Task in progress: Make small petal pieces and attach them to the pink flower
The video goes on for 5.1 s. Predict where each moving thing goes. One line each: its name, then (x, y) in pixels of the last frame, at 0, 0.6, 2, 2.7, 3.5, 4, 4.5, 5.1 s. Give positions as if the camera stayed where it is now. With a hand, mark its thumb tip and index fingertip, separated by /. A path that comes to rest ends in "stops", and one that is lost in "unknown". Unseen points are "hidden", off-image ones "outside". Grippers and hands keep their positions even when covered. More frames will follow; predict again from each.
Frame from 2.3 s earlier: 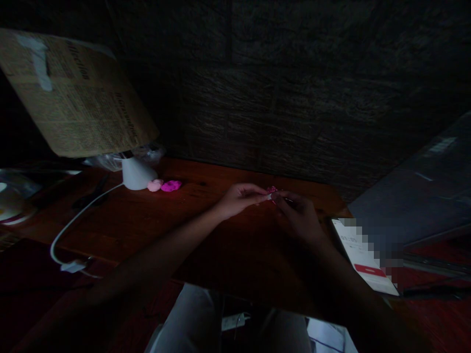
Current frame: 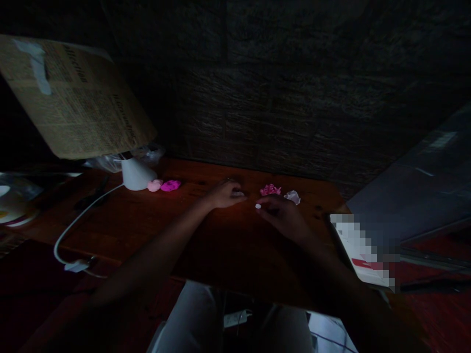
small pale clay flower bud: (258, 207) (248, 217) stops
lump of white clay: hidden (249, 194) (251, 194) (253, 201) (252, 197) (253, 199) (238, 184) (230, 190)
left hand: (246, 199)/(241, 196) (255, 205)/(255, 196) (260, 203)/(260, 195) (264, 203)/(263, 201) (262, 194)/(262, 190) (264, 201)/(263, 197) (246, 179)/(244, 180) (263, 196)/(265, 191)
right hand: (257, 209)/(254, 206) (263, 206)/(258, 201) (263, 199)/(261, 198) (264, 202)/(263, 202) (265, 196)/(263, 193) (264, 201)/(262, 202) (271, 194)/(270, 195) (266, 196)/(267, 195)

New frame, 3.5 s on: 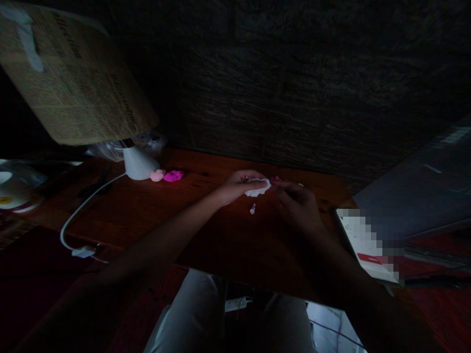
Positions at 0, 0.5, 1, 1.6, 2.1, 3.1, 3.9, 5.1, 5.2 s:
lump of white clay: (258, 188) (259, 190) (242, 175) (234, 181) (228, 186) stops
tiny white clay petal: hidden hidden (281, 187) (272, 188) (274, 188) (271, 188) (272, 192) (269, 187) (270, 188)
left hand: (268, 186)/(267, 182) (270, 193)/(268, 189) (251, 171)/(249, 172) (269, 188)/(271, 184) (272, 191)/(275, 189) stops

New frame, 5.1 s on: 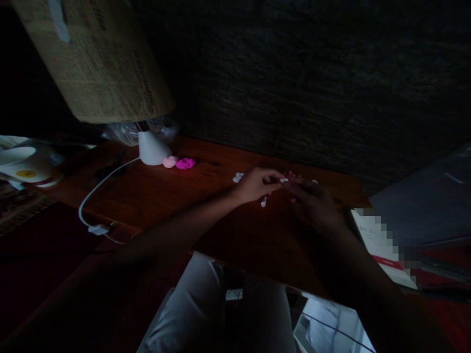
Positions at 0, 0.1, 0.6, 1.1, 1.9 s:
right hand: (283, 184)/(283, 180) (283, 184)/(283, 182) (279, 184)/(280, 191) (284, 182)/(283, 190) (282, 183)/(283, 188)

